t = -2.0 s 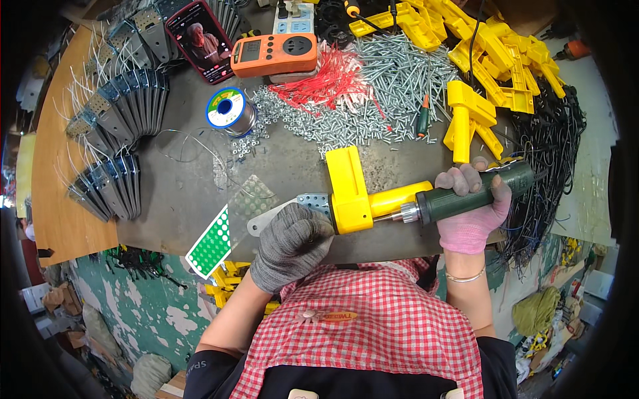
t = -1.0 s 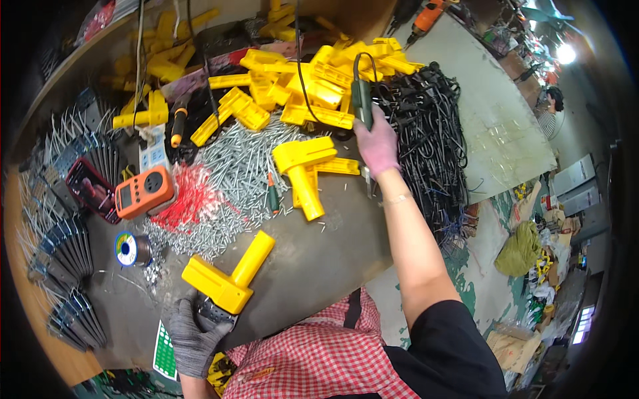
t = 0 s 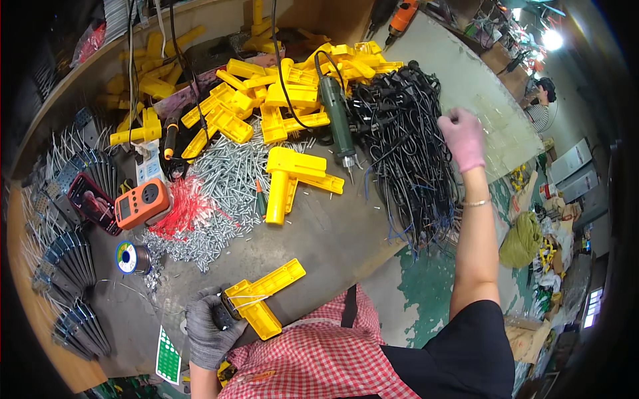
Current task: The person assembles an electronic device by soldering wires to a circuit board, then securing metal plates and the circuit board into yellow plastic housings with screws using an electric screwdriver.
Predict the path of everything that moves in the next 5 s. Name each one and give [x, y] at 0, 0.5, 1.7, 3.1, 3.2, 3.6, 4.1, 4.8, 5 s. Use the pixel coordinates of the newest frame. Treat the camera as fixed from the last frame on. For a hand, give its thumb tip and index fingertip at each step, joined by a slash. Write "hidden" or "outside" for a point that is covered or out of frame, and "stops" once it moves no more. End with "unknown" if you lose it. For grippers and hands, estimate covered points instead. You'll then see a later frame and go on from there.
yellow plastic housing with metal plate: [249, 301] [241, 305] [207, 309] stops
black power cord: hidden [424, 157] [335, 189] [307, 231] [309, 231] [310, 232] [307, 233] [316, 233] [315, 234]
left hand: [240, 320]/[218, 303] [245, 322]/[220, 301] [222, 220]/[211, 225] [228, 280]/[223, 269] [231, 282]/[226, 271] [236, 286]/[232, 276] [234, 287]/[230, 277] [266, 280]/[264, 272] [225, 233]/[220, 229]
right hand: [439, 123]/[442, 125] [419, 119]/[416, 125] [245, 203]/[250, 194] [232, 268]/[239, 275] [236, 266]/[242, 273] [240, 272]/[247, 273] [240, 276]/[242, 270] [240, 255]/[245, 254] [241, 251]/[245, 256]

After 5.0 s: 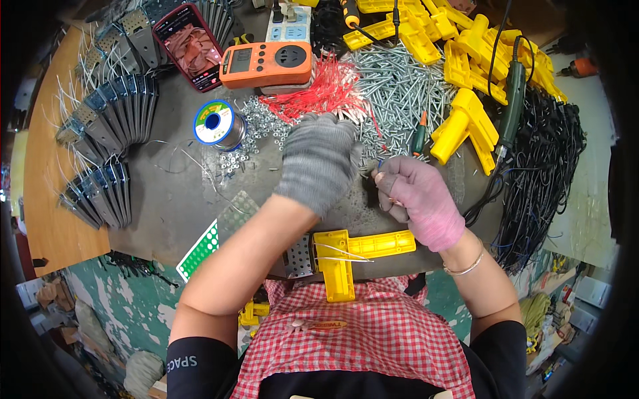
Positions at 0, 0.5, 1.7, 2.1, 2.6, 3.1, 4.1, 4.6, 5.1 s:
yellow plastic housing with metal plate: [332, 250] [332, 250] [332, 250] [332, 250] [332, 250] [332, 250] [332, 250] [332, 238] [330, 227]
left hand: [363, 146]/[358, 138] [339, 168]/[336, 156] [354, 190]/[354, 175] [345, 188]/[348, 172] [352, 204]/[361, 191] [352, 207]/[355, 197] [339, 215]/[354, 193] [332, 268]/[328, 254] [300, 163]/[305, 128]
right hand: [380, 179]/[379, 187] [374, 170]/[374, 179] [362, 176]/[359, 181] [374, 191]/[371, 198] [378, 215]/[387, 219] [369, 202]/[373, 215] [363, 220]/[365, 208] [358, 197]/[359, 190] [373, 175]/[368, 164]

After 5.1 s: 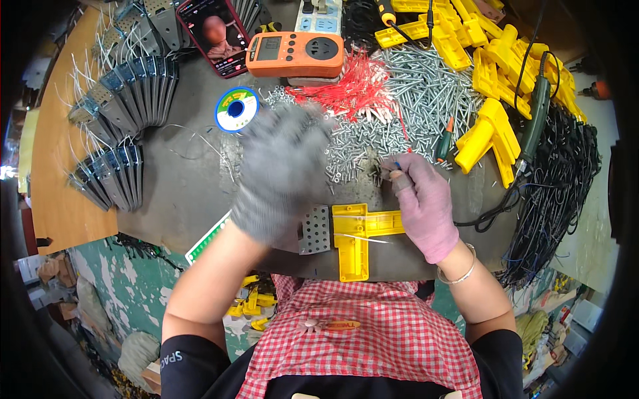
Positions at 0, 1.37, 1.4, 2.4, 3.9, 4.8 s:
black power cord: [485, 219] [496, 205] [496, 203] [490, 217] [479, 220] [480, 216]
short red wire lead: hidden [389, 161] [381, 163] [375, 207] [370, 208] hidden
left hand: [323, 159]/[331, 124] [362, 180]/[364, 164] [368, 185]/[370, 169] [359, 234]/[355, 219] [369, 214]/[367, 202] [365, 216]/[359, 217]
right hand: [395, 177]/[391, 165] [386, 167]/[383, 162] [385, 169]/[381, 163] [379, 218]/[383, 209] [385, 220]/[384, 213] [386, 226]/[380, 208]

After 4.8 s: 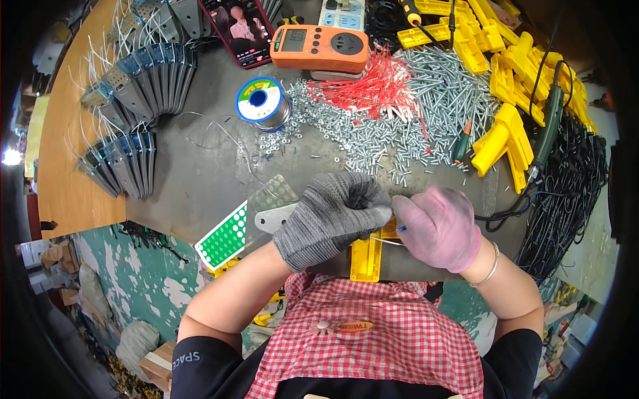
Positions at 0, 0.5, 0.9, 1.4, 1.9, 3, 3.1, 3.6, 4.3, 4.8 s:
yellow plastic housing with metal plate: [365, 231] [365, 231] [365, 231] [365, 228] [365, 227] [379, 233] [379, 233] [372, 231] stops
black power cord: [496, 219] [510, 209] [508, 217] [506, 219] [500, 222] [504, 227] [504, 227] [500, 227] stops
left hand: [385, 213]/[378, 214] [384, 210]/[382, 203] [387, 218]/[382, 206] [353, 240]/[379, 230] [347, 254]/[369, 240] [384, 250]/[403, 234] [383, 256]/[400, 236] [378, 257]/[403, 244] [385, 253]/[391, 244] [389, 246]/[382, 234]
right hand: [404, 225]/[400, 206] [410, 207]/[409, 201] [409, 216]/[406, 209] [405, 196]/[404, 190] [404, 199]/[404, 195] [424, 246]/[416, 236] [425, 257]/[422, 250] [410, 255]/[415, 241] [418, 242]/[413, 234] [411, 250]/[413, 242]

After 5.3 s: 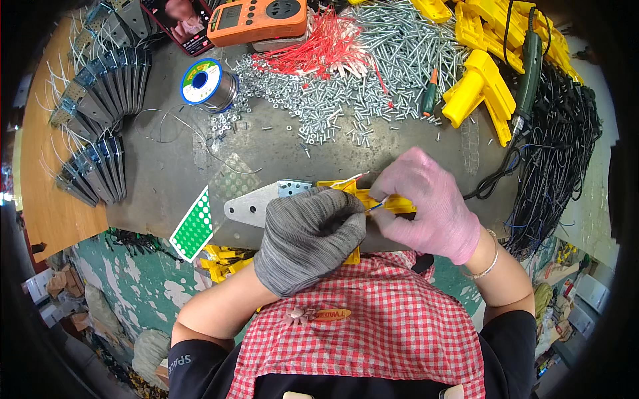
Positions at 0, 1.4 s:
right hand: [385, 216]/[386, 205] [377, 219]/[373, 209]

